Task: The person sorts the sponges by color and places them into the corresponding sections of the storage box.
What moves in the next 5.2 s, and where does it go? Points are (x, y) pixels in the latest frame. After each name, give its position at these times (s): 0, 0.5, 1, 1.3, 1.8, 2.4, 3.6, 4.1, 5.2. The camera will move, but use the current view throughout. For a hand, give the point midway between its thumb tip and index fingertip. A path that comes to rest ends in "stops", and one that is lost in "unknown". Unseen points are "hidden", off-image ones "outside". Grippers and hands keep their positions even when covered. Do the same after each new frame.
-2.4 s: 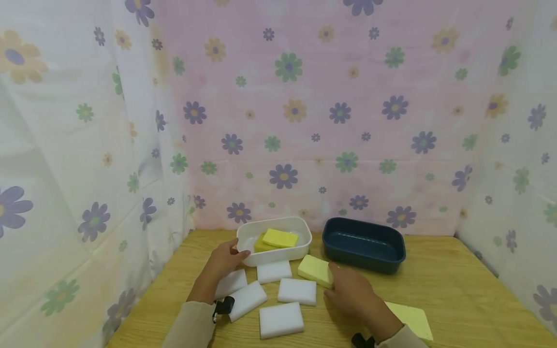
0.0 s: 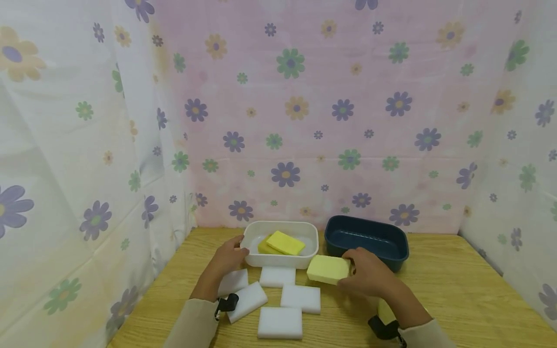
pale yellow sponge: (328, 270) (328, 256) (315, 242) (308, 232) (294, 234) (296, 237) stops
right hand: (332, 274) (332, 258) (320, 246) (310, 238) (298, 237) (299, 241) (326, 252) (371, 283) (410, 308)

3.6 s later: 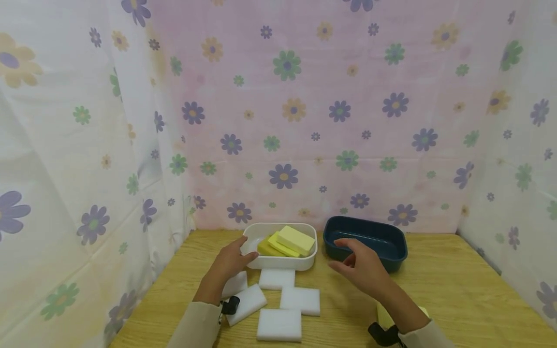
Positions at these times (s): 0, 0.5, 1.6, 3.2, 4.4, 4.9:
pale yellow sponge: (388, 317) (388, 317) (388, 317) (401, 315) (374, 286) (347, 260)
right hand: (324, 253) (370, 284) (408, 308) (409, 304) (381, 282) (356, 262)

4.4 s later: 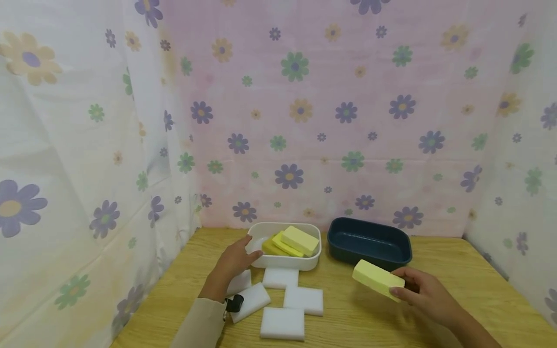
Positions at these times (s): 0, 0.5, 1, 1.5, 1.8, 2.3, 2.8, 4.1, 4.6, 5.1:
pale yellow sponge: (379, 280) (356, 258) (333, 240) (315, 222) (303, 221) (289, 226) (284, 230) (295, 232) stops
right hand: (384, 283) (360, 263) (335, 245) (317, 229) (306, 225) (292, 228) (291, 229) (296, 236) (302, 235) (317, 232)

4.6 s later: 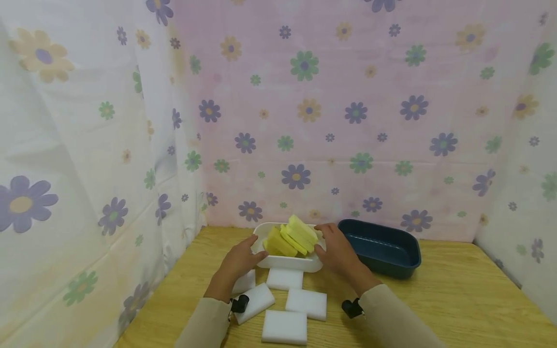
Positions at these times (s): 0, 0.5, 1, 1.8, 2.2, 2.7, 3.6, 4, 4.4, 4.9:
left hand: (256, 244) (256, 244) (256, 244) (255, 244) (255, 244) (255, 241) (297, 283) (297, 295) (293, 300) (292, 301)
right hand: (309, 236) (324, 234) (366, 242) (405, 248) (409, 249) (404, 248) (403, 251) stops

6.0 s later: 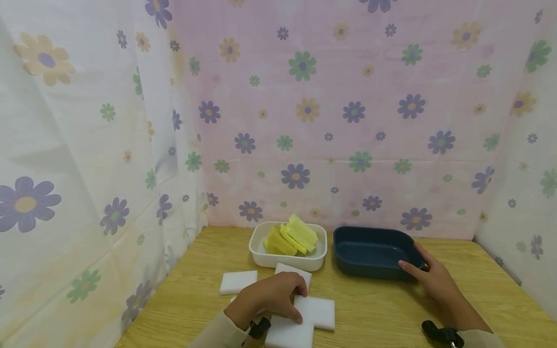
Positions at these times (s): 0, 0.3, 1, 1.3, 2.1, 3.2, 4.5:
white sponge: (315, 312) (315, 311) (317, 300) (319, 287) (337, 252) (350, 232) (366, 256)
left hand: (298, 309) (298, 308) (305, 299) (308, 288) (324, 250) (331, 235) (340, 244)

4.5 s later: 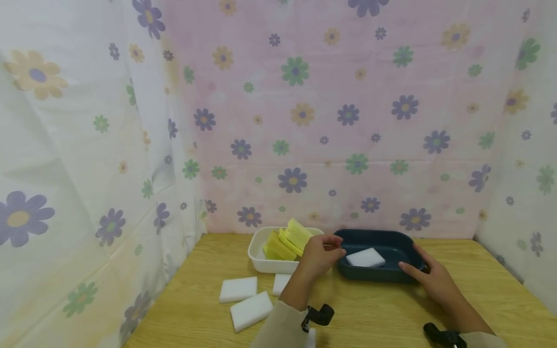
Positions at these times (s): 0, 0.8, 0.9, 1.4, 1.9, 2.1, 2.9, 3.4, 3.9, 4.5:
white sponge: (238, 289) (238, 289) (238, 289) (238, 289) (238, 289) (238, 289) (239, 288) (238, 282) (237, 279) (244, 272)
left hand: (339, 247) (325, 256) (319, 257) (265, 264) (236, 273) (232, 279) (229, 287) (228, 284) (228, 279) (234, 271)

